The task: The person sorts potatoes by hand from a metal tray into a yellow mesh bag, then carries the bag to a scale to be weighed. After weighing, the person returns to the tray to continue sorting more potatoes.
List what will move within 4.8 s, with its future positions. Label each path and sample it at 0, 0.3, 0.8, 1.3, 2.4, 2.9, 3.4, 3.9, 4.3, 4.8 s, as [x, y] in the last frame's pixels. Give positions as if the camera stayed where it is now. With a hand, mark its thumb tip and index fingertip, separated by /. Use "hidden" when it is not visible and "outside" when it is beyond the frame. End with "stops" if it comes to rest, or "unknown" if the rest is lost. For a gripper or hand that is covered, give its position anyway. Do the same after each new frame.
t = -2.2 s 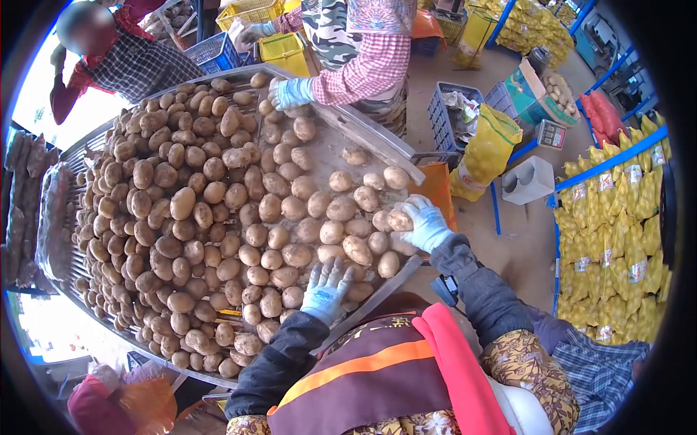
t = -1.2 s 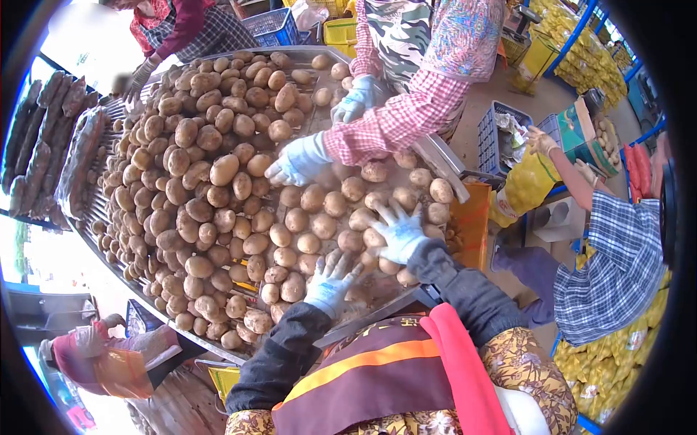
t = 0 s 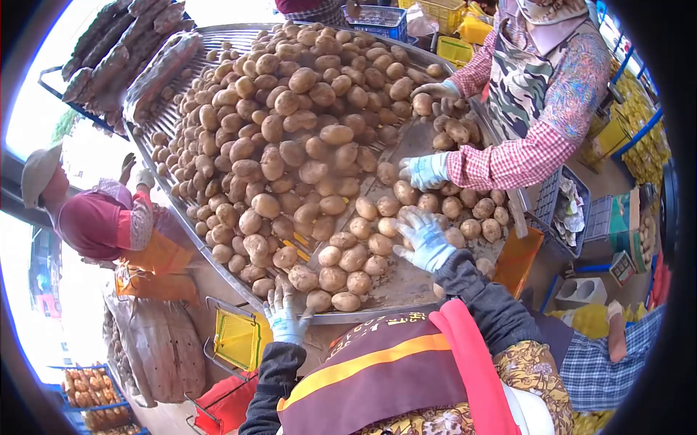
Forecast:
left hand: [313, 311]/[289, 288] [308, 339]/[288, 321] [328, 314]/[306, 283] [374, 278]/[370, 241] [372, 294]/[362, 266] [359, 275]/[348, 249] [401, 253]/[397, 220] [404, 264]/[401, 229] [416, 297]/[425, 257] [450, 288]/[462, 266]
right hand: [398, 250]/[396, 222] [338, 250]/[332, 221] [408, 272]/[401, 240] [442, 281]/[445, 259] [381, 247]/[383, 230] [423, 221]/[422, 194] [469, 176]/[477, 179] [454, 191]/[458, 161] [462, 275]/[461, 254] [458, 187]/[471, 165]

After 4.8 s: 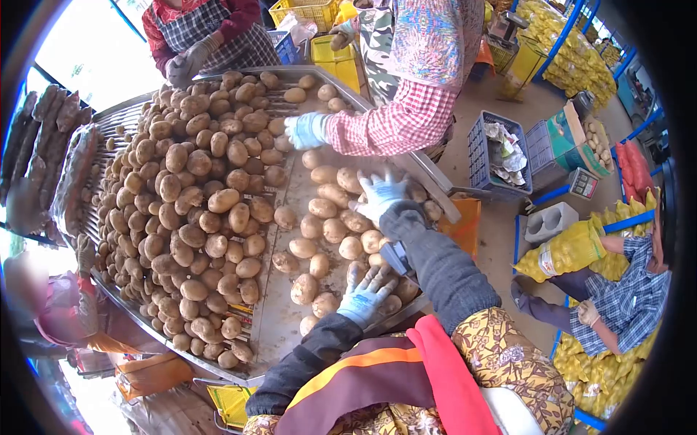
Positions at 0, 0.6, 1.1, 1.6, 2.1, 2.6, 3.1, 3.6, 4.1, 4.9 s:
left hand: [387, 306]/[390, 281] [341, 319]/[329, 279] [329, 336]/[313, 298] [354, 330]/[340, 289] [349, 322]/[343, 300] [195, 329]/[175, 317] [145, 242]/[135, 225] [160, 202]/[151, 190] [191, 243]/[184, 232] [298, 361]/[290, 335]
right hand: [355, 205]/[363, 174] [412, 282]/[413, 262] [401, 259]/[404, 235] [386, 290]/[377, 262] [385, 277]/[377, 254] [246, 256]/[233, 234] [146, 209]/[146, 182] [142, 192]/[150, 166] [179, 221]/[183, 197] [348, 331]/[337, 312]

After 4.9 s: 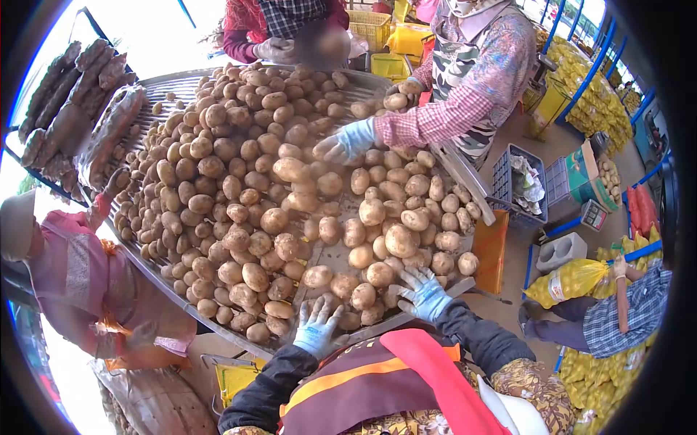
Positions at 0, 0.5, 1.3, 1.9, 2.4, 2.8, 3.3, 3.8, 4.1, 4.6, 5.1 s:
large round tan potato: [401, 241] [366, 211] [328, 283] [268, 332] [241, 401] hidden hidden hidden hidden hidden hidden
left hand: [345, 334]/[343, 305] [335, 313]/[330, 294] [297, 276]/[328, 279] [237, 325]/[257, 314] [221, 408]/[226, 400] outside/[183, 416] outside [131, 427]/[125, 415] [181, 389]/[189, 348] [278, 305]/[277, 296] [284, 302]/[287, 295]
right hand: [400, 305]/[393, 285] [360, 220]/[356, 199] [319, 290]/[313, 260] [358, 243]/[353, 247] [368, 238]/[366, 239] [366, 248]/[362, 244] [371, 340]/[347, 333] [532, 254]/[519, 238] [385, 252]/[376, 241] [347, 256]/[344, 249] [369, 232]/[358, 207]

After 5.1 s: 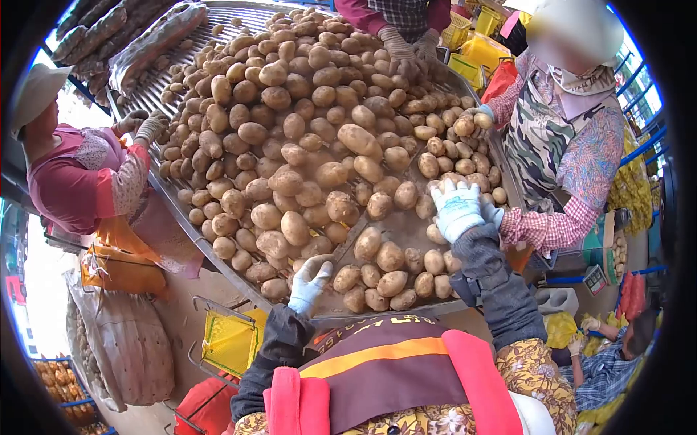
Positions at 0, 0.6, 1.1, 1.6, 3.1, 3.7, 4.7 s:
round brown potato: [368, 244] [391, 258] [355, 267] [348, 276] hidden hidden hidden
long dirt-spotted potato: hidden hidden hidden hidden [397, 268] [381, 279] hidden
left hand: [327, 264]/[330, 257] [373, 280]/[361, 247] [324, 248]/[368, 256] [318, 254]/[366, 264] [340, 287]/[325, 258] [369, 244]/[375, 243] [212, 305]/[195, 308]
right hand: [436, 218]/[432, 190] [402, 235]/[383, 246] [349, 269]/[345, 243] [358, 265]/[359, 257] [397, 251]/[380, 246] [375, 258]/[374, 270] [364, 311]/[345, 288]

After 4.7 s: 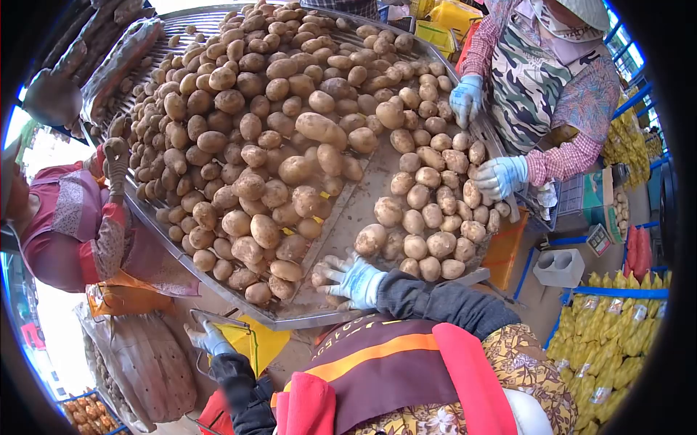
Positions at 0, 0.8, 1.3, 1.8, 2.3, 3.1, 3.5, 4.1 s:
round dirt-spotted potato: [370, 239] [370, 239] [364, 233] [358, 251] [349, 255] [342, 272] [267, 338] [226, 381]
left hand: [204, 317]/[190, 322] [383, 282]/[380, 247] [332, 264]/[323, 240] [376, 270]/[351, 224] [369, 271]/[345, 229] [360, 286]/[339, 242] [267, 314]/[287, 307] [209, 377]/[216, 371]
right hand: [345, 308]/[323, 286] [426, 239]/[430, 219] [356, 243]/[356, 223] [358, 222]/[351, 231] [339, 266]/[335, 229] [356, 232]/[345, 231] [369, 244]/[365, 235] [368, 245]/[365, 238]

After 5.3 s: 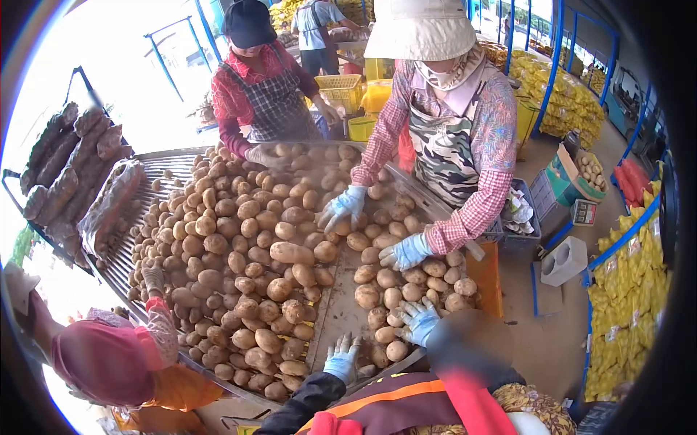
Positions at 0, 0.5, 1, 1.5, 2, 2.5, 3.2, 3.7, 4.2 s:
oval reddish-brown potato: hidden hidden hidden [363, 313] [372, 315] [374, 318] [369, 322] [371, 328] [367, 319]
left hand: [370, 369]/[357, 337] [383, 364]/[373, 329] [359, 318]/[344, 289] [370, 321]/[367, 303] [383, 329]/[368, 301] [388, 330]/[366, 296] [385, 337]/[365, 303] [387, 337]/[372, 311] [385, 332]/[355, 301]
right hand: [397, 332]/[396, 310] [423, 320]/[423, 299] [379, 274]/[382, 251] [417, 304]/[416, 290] [358, 331]/[368, 292] [373, 303]/[368, 302] [381, 297]/[377, 300] [360, 307]/[357, 295] [370, 294]/[361, 296]

